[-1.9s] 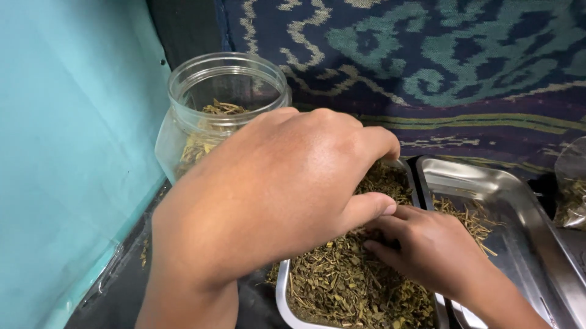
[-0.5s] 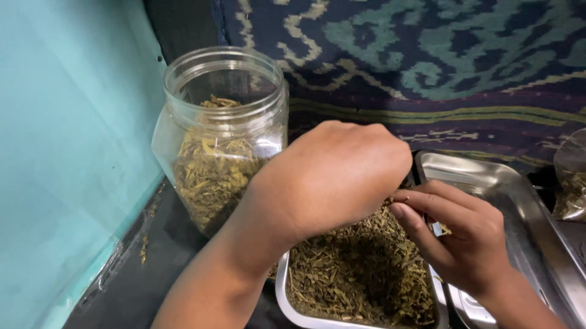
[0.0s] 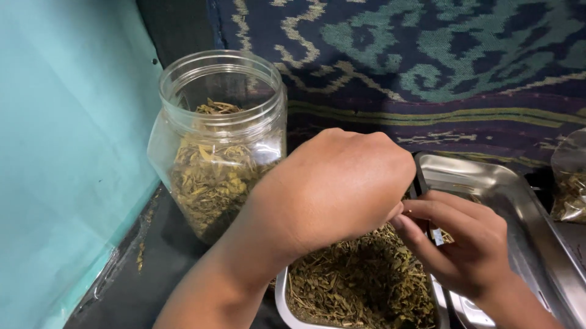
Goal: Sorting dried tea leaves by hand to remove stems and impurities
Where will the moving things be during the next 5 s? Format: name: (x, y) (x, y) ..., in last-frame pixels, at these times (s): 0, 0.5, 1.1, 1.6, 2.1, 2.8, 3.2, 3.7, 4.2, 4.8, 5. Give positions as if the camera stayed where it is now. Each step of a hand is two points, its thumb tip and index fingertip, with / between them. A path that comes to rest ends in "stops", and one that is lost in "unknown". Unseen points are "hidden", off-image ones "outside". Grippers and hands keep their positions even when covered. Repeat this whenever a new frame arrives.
dried tea sprig with leaves: (403, 209) (403, 214) (414, 215) (417, 215) (396, 196) (353, 157) (315, 141) (251, 111) (243, 93) hidden hidden
left hand: (382, 198)/(363, 206) (371, 200)/(363, 213) (369, 194)/(368, 211) (372, 190)/(371, 211) (433, 214)/(405, 200) (321, 140)/(310, 149) (286, 122)/(279, 138) (201, 87)/(217, 124) (204, 81)/(216, 100) (228, 89)/(219, 143) (279, 98)/(268, 117)
right hand: (398, 220)/(397, 213) (396, 223)/(397, 216) (406, 225)/(404, 215) (405, 227)/(406, 218) (402, 236)/(417, 236) (359, 238)/(359, 229) stops

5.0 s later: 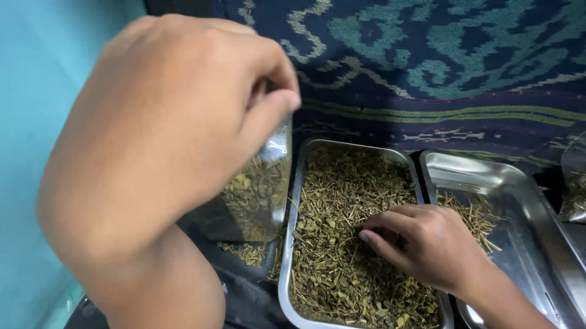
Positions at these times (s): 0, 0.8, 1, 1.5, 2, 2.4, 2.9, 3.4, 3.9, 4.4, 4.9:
left hand: (286, 93)/(275, 112) (350, 153)/(347, 176) (362, 160)/(363, 185) (386, 186)/(387, 219) (380, 200)/(394, 229) (371, 207)/(386, 229) (401, 214)/(383, 230) (401, 205)/(390, 230) (395, 205)/(388, 223) (405, 205)/(394, 230) (403, 201)/(393, 212)
right hand: (364, 236)/(364, 227) (373, 235)/(380, 229) (374, 234)/(377, 228) (381, 238)/(406, 241) (385, 236)/(412, 244) (383, 229)/(407, 232) (377, 207)/(390, 206) (374, 209)/(386, 207) (374, 212)/(385, 208) (378, 214)/(386, 209) (383, 221)/(390, 214)

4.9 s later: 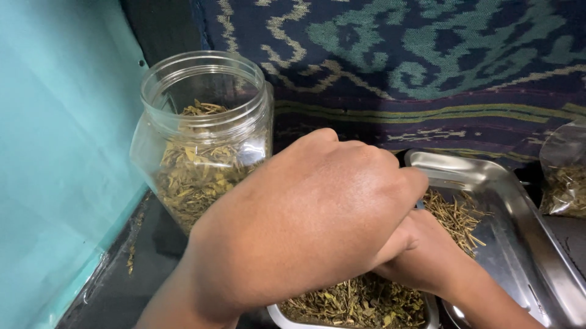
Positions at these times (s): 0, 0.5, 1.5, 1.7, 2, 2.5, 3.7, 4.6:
left hand: (385, 212)/(376, 224) (397, 217)/(380, 233) (405, 228)/(365, 230) (400, 230)/(360, 233) (364, 212)/(343, 239) (360, 216)/(343, 243) (372, 207)/(370, 230) (379, 203)/(376, 225)
right hand: (373, 225)/(381, 218) (368, 238)/(377, 226) (397, 237)/(407, 228) (386, 240)/(396, 237) (367, 273)/(374, 263) (387, 276)/(402, 270) (408, 231)/(411, 210) (400, 231)/(405, 216)

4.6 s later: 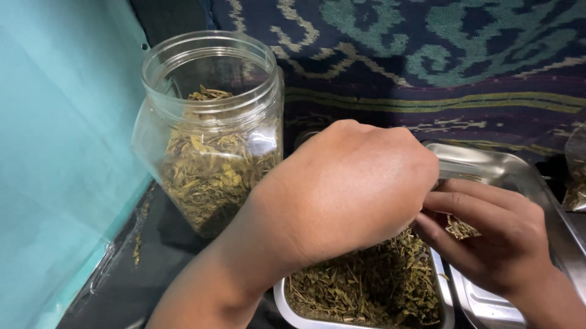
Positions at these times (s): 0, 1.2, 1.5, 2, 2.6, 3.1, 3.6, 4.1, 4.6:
left hand: (395, 190)/(391, 213) (403, 209)/(383, 209) (380, 192)/(373, 202) (389, 194)/(382, 189) (390, 193)/(376, 193) (398, 197)/(382, 186) (397, 188)/(380, 201) (379, 183)/(378, 197) (390, 184)/(392, 197)
right hand: (415, 220)/(421, 204) (418, 222)/(407, 222) (414, 222)/(406, 219) (380, 255)/(379, 232) (375, 243)/(392, 232) (384, 231)/(403, 230) (419, 207)/(416, 189) (412, 210)/(409, 198) (419, 203)/(422, 192)

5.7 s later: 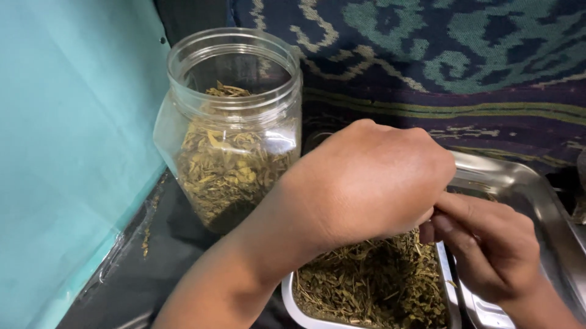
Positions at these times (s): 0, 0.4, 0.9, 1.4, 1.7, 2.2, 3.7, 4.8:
left hand: (407, 197)/(408, 226) (420, 202)/(422, 207) (408, 187)/(406, 206) (397, 187)/(398, 208) (395, 184)/(396, 205) (399, 190)/(401, 209) (404, 196)/(404, 218) (406, 195)/(409, 222)
right hand: (439, 220)/(420, 196) (459, 230)/(432, 196) (452, 204)/(445, 201) (444, 203)/(450, 200) (436, 207)/(444, 203) (432, 214)/(445, 206) (431, 222)/(437, 219) (436, 221)/(449, 226)

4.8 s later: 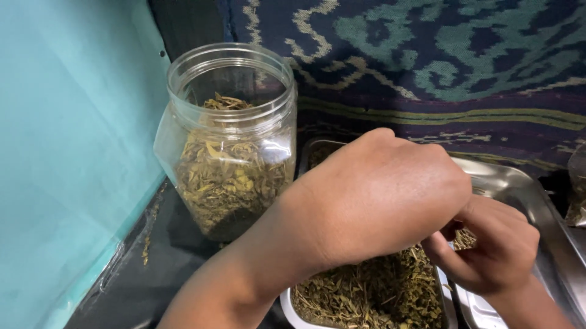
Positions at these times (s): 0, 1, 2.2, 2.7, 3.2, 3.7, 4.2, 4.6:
left hand: (400, 199)/(403, 225) (394, 196)/(394, 219) (394, 196)/(378, 196) (428, 191)/(406, 204) (427, 187)/(417, 205) (318, 73)/(309, 104) (266, 63)/(259, 94) (306, 21)/(283, 37)
right hand: (430, 224)/(443, 228) (428, 223)/(429, 215) (474, 201)/(476, 214) (447, 206)/(450, 199) (440, 216)/(451, 211) (377, 253)/(372, 233) (394, 248)/(397, 245) (431, 238)/(429, 232)

